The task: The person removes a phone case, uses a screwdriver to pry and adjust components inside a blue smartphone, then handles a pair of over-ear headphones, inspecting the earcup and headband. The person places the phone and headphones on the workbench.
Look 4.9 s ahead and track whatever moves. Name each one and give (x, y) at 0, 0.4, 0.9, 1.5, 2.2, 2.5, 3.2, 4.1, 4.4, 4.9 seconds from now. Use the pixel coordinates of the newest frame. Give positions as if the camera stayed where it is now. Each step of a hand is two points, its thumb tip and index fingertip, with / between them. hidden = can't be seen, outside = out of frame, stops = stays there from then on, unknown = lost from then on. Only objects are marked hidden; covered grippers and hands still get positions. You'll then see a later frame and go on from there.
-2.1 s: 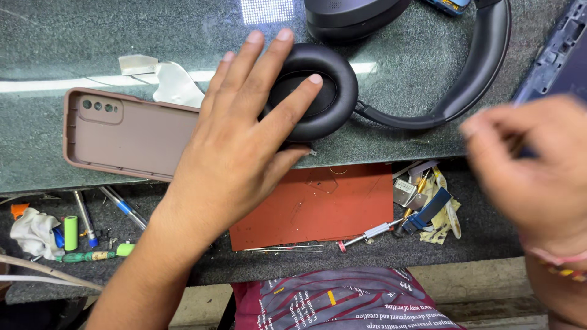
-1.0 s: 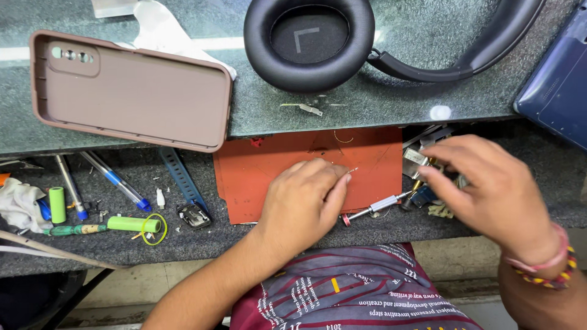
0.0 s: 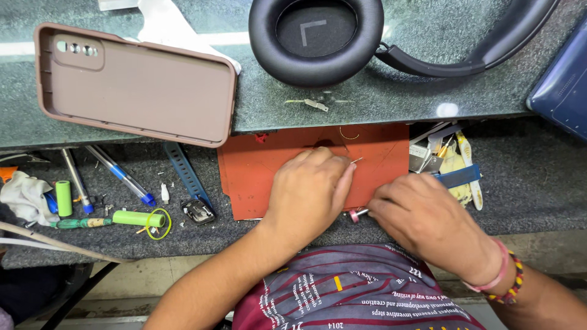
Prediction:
silver precision screwdriver with pink cap: (365, 212) (419, 172) (441, 167) (374, 175) (369, 173) (368, 172) hidden (394, 176) (395, 169) (392, 189)
thin metal pin: (356, 161) (358, 164) (360, 166) (357, 167) (357, 167) hidden hidden (358, 177) (373, 198) (378, 214)
left hand: (352, 170)/(345, 169) (351, 172)/(345, 171) (356, 178)/(351, 166) (352, 185)/(345, 185) (348, 187)/(347, 184) (349, 187)/(349, 183) (344, 188)/(341, 183) (349, 180)/(346, 175) (359, 199)/(358, 199) (366, 224)/(362, 212)
right hand: (381, 221)/(376, 207) (418, 188)/(416, 171) (449, 179)/(453, 166) (389, 202)/(372, 173) (384, 200)/(367, 172) (382, 202)/(366, 173) (382, 209)/(362, 177) (388, 186)/(384, 160) (390, 177)/(391, 156) (384, 214)/(394, 202)

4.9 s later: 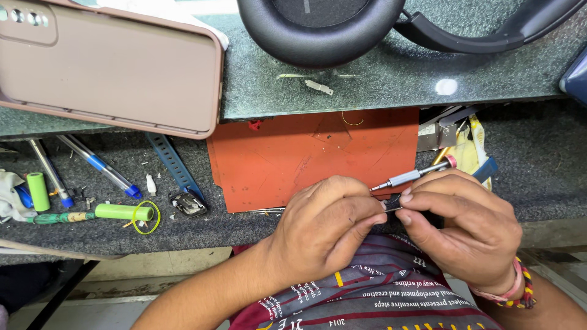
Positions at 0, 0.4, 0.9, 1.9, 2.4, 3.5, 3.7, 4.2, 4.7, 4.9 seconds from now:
black over-ear headphones: (413, 26) (413, 26) (413, 26) outside outside (423, 65) (416, 68) (411, 54) (381, 28) (371, 18)
silver precision screwdriver with pink cap: (405, 178) (432, 190) stops
left hand: (380, 221)/(377, 209) (384, 225)/(378, 215) (389, 203)/(387, 186) (336, 96)/outside (356, 93)/outside (315, 69)/outside (318, 71)/outside (319, 58)/outside (296, 33)/outside (290, 6)/outside
right hand: (398, 209)/(411, 196) (403, 206)/(417, 197) (461, 188)/(469, 184) outside (571, 78)/outside (460, 143)/(469, 140) (451, 150)/(460, 140) (467, 178)/(489, 158) (415, 164)/(438, 155) (412, 152)/(433, 147)

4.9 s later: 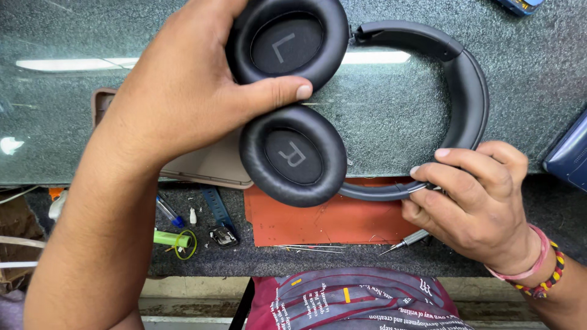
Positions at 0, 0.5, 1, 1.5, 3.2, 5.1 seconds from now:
black over-ear headphones: (353, 105) (360, 97) (370, 112) (344, 132) (332, 119) (344, 107)
left hand: (294, 96)/(283, 4) (305, 79)/(291, 15) (308, 80)/(303, 13) (271, 88)/(306, 58) (298, 72)/(328, 10) (295, 54)/(302, 11)
right hand: (403, 199)/(420, 197) (420, 193)/(436, 190) (433, 236)/(448, 226) (379, 236)/(399, 226) (364, 32)/(370, 32) (392, 41)/(382, 18)

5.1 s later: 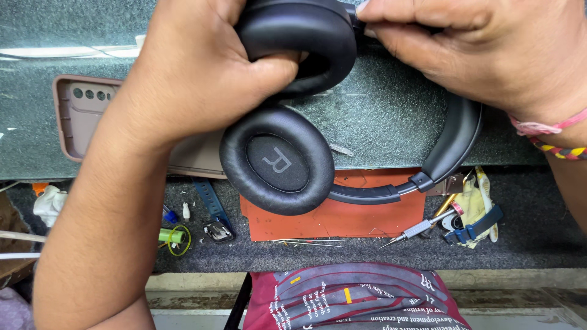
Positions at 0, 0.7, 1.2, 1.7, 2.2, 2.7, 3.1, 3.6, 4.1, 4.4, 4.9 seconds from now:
black over-ear headphones: (344, 105) (354, 137) (370, 241) (371, 195) (365, 193) (364, 201) (371, 233) (346, 295) (335, 305) (332, 307) (340, 309)
left hand: (293, 51)/(300, 5) (294, 75)/(308, 28) (312, 200)/(324, 153) (317, 123)/(328, 80) (320, 135)/(332, 83) (314, 152)/(333, 98) (318, 217)/(338, 165) (318, 264)/(321, 226) (340, 277)/(364, 232) (345, 290)/(379, 241) (363, 298)/(392, 242)
right hand: (393, 36)/(382, 12) (388, 78)/(379, 51) (385, 191)/(370, 164) (402, 141)/(392, 115) (401, 137)/(391, 116) (393, 145)/(376, 113) (393, 196)/(368, 162) (375, 265)/(352, 239) (361, 275)/(347, 263) (357, 283)/(345, 268) (353, 285)/(344, 277)

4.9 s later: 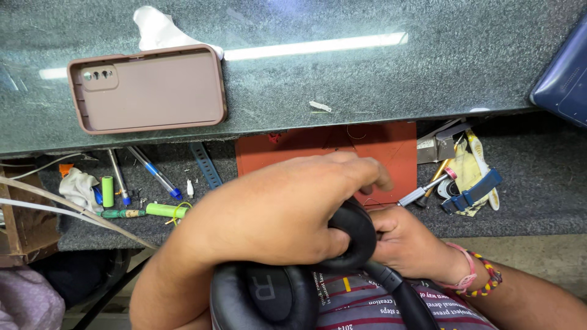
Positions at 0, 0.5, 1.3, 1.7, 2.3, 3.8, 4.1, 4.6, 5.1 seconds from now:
black over-ear headphones: (330, 268) (338, 219) (337, 177) (328, 169) (354, 145) (360, 120) (366, 110) (338, 95) (326, 92)
left hand: (343, 243)/(371, 191) (219, 165)/(221, 129) (438, 210)/(389, 126) (420, 188)/(375, 101) (340, 217)/(314, 149) (330, 207)/(311, 154) (317, 208)/(297, 143) (299, 168)/(302, 111) (286, 172)/(288, 104)
right hand: (348, 253)/(340, 247) (359, 232)/(364, 188) (361, 193)/(366, 171) (356, 192)/(354, 171) (372, 152)/(369, 132) (416, 142)/(421, 84) (413, 152)/(415, 92) (408, 146)/(434, 72) (400, 153)/(427, 49)

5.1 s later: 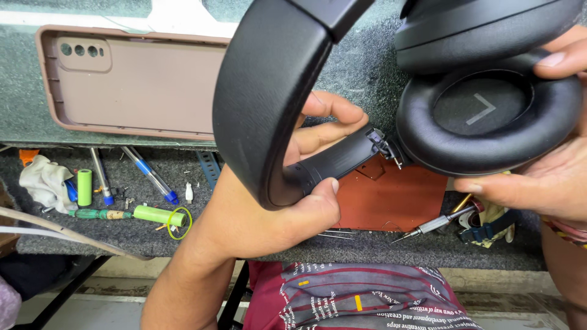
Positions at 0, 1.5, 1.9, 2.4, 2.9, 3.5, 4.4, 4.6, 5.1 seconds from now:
black over-ear headphones: (385, 96) (366, 87) (364, 88) (368, 90) (380, 101) (401, 118) (380, 104) (385, 104) (376, 108)
left hand: (326, 189)/(339, 106) (317, 184)/(337, 116) (317, 187)/(335, 121) (321, 187)/(341, 120) (330, 193)/(324, 99) (351, 189)/(323, 115) (349, 195)/(315, 116) (353, 197)/(318, 116) (360, 198)/(323, 116)
right hand: (452, 174)/(524, 61) (444, 134)/(475, 15) (433, 126)/(471, 7) (433, 140)/(436, 39) (430, 134)/(441, 28) (443, 137)/(429, 69) (438, 136)/(431, 70) (439, 139)/(429, 69) (436, 155)/(424, 64)

